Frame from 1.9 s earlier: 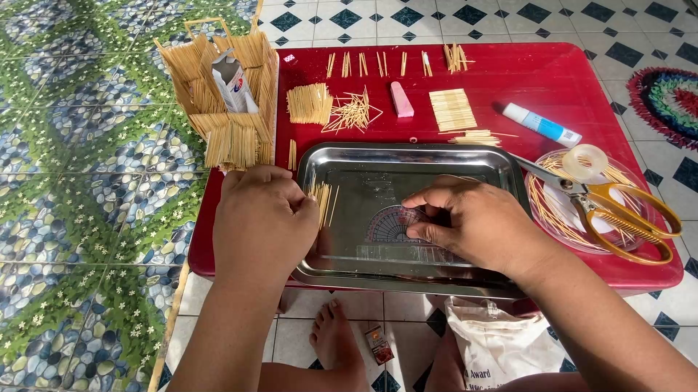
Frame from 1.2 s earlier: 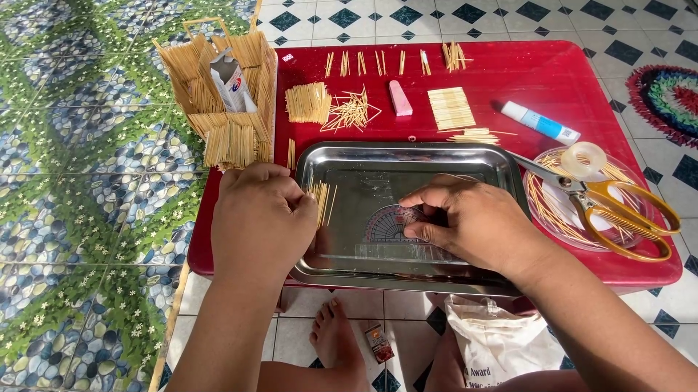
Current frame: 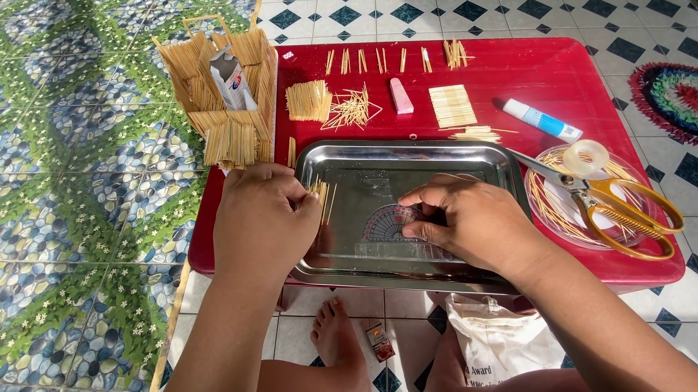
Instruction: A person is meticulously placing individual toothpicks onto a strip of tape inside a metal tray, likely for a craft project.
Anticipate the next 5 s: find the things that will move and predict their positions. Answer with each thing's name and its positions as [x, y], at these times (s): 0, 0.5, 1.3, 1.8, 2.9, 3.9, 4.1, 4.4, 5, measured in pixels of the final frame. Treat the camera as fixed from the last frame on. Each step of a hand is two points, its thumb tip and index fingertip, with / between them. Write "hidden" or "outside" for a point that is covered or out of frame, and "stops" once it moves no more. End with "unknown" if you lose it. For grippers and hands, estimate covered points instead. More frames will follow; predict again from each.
single wooden toothpick: hidden [379, 220] [398, 222] [443, 230] [435, 247] stops
left hand: [309, 203]/[306, 204] [363, 239]/[373, 245] [383, 235]/[388, 240] [408, 253]/[404, 244] [425, 309]/[435, 275] [423, 307]/[435, 278] [425, 306]/[437, 275] [425, 305]/[437, 275] [426, 306]/[433, 279]
right hand: [407, 233]/[409, 208] [399, 214]/[390, 199] [408, 223]/[403, 217] [457, 217]/[456, 223] [443, 238]/[444, 237] [439, 237]/[442, 234] stops

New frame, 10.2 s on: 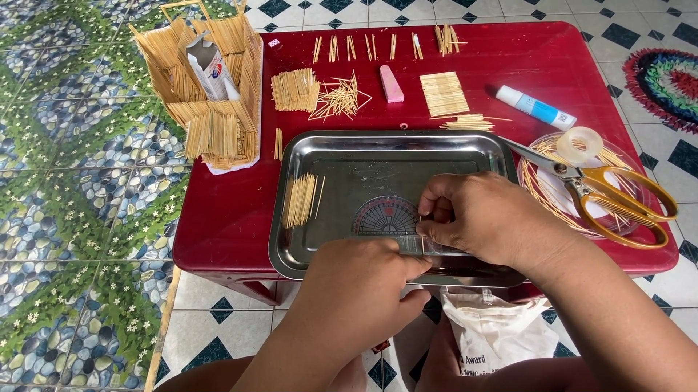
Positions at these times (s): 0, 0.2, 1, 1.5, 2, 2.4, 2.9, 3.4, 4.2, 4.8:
left hand: [422, 292]/[423, 265] [422, 292]/[423, 267] [423, 264]/[413, 218] [422, 262]/[415, 222] [420, 263]/[408, 235] [420, 262]/[411, 229] [420, 258]/[412, 227] [418, 264]/[411, 229] [421, 267]/[408, 234] [418, 264]/[406, 233]
right hand: [430, 236]/[433, 223] [429, 236]/[432, 224] [428, 241]/[438, 216] [427, 243]/[438, 217] [431, 246]/[436, 218] [433, 252]/[435, 218] [434, 265]/[436, 218] [431, 254]/[433, 213] [426, 245]/[435, 213] [424, 241]/[433, 212]

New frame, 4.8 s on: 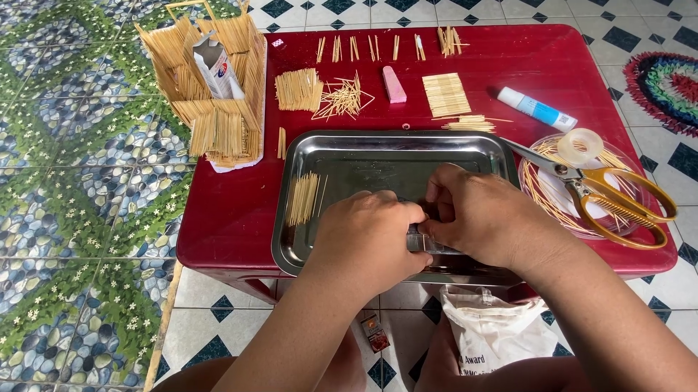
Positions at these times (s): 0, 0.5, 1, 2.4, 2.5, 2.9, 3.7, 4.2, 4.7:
single wooden toothpick: hidden hidden hidden [372, 209] [381, 214] [376, 228] [371, 248] stops
left hand: [423, 263]/[411, 232] [327, 179]/[325, 176] [266, 205]/[261, 206] [365, 232]/[365, 236] [373, 236]/[374, 242] [371, 249]/[373, 249] [359, 254]/[358, 239] [362, 263]/[350, 228] [362, 263]/[352, 224]
right hand: [429, 239]/[437, 211] [455, 204]/[458, 195] [468, 188]/[463, 187] [424, 205]/[413, 185] [406, 209]/[398, 191] [379, 220]/[374, 213] [376, 235]/[378, 235] [380, 239]/[379, 230] [379, 240]/[380, 226]

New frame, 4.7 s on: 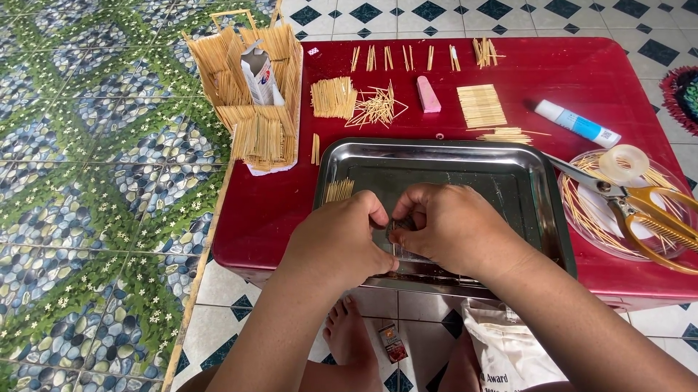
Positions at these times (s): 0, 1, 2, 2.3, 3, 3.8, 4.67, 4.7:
right hand: [404, 243]/[404, 229] [422, 241]/[404, 239] [428, 242]/[412, 240] [429, 242]/[411, 244] [464, 224]/[466, 210] [465, 230]/[453, 210] [443, 237]/[415, 234] [439, 241]/[407, 238]

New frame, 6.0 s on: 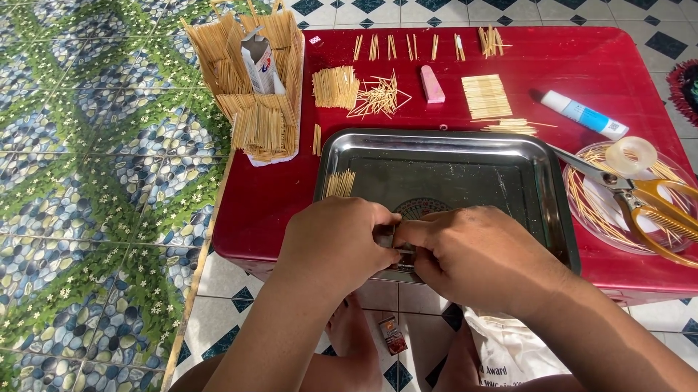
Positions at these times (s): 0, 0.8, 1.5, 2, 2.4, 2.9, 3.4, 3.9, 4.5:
single wooden toothpick: [394, 236] [391, 235] [393, 237] [395, 242] [394, 243] [382, 249] [375, 241] [377, 256] [376, 256]
left hand: [385, 263]/[388, 226] [383, 252]/[386, 228] [377, 260]/[389, 225] [368, 260]/[388, 225] [367, 241]/[389, 224] [378, 223]/[375, 222] [359, 220]/[360, 220] [343, 254]/[346, 260] [342, 259]/[340, 261]
right hand: [426, 257]/[406, 258] [424, 259]/[404, 257] [426, 262]/[408, 264] [436, 249]/[413, 240] [441, 243]/[426, 235] [434, 243]/[427, 244] stops

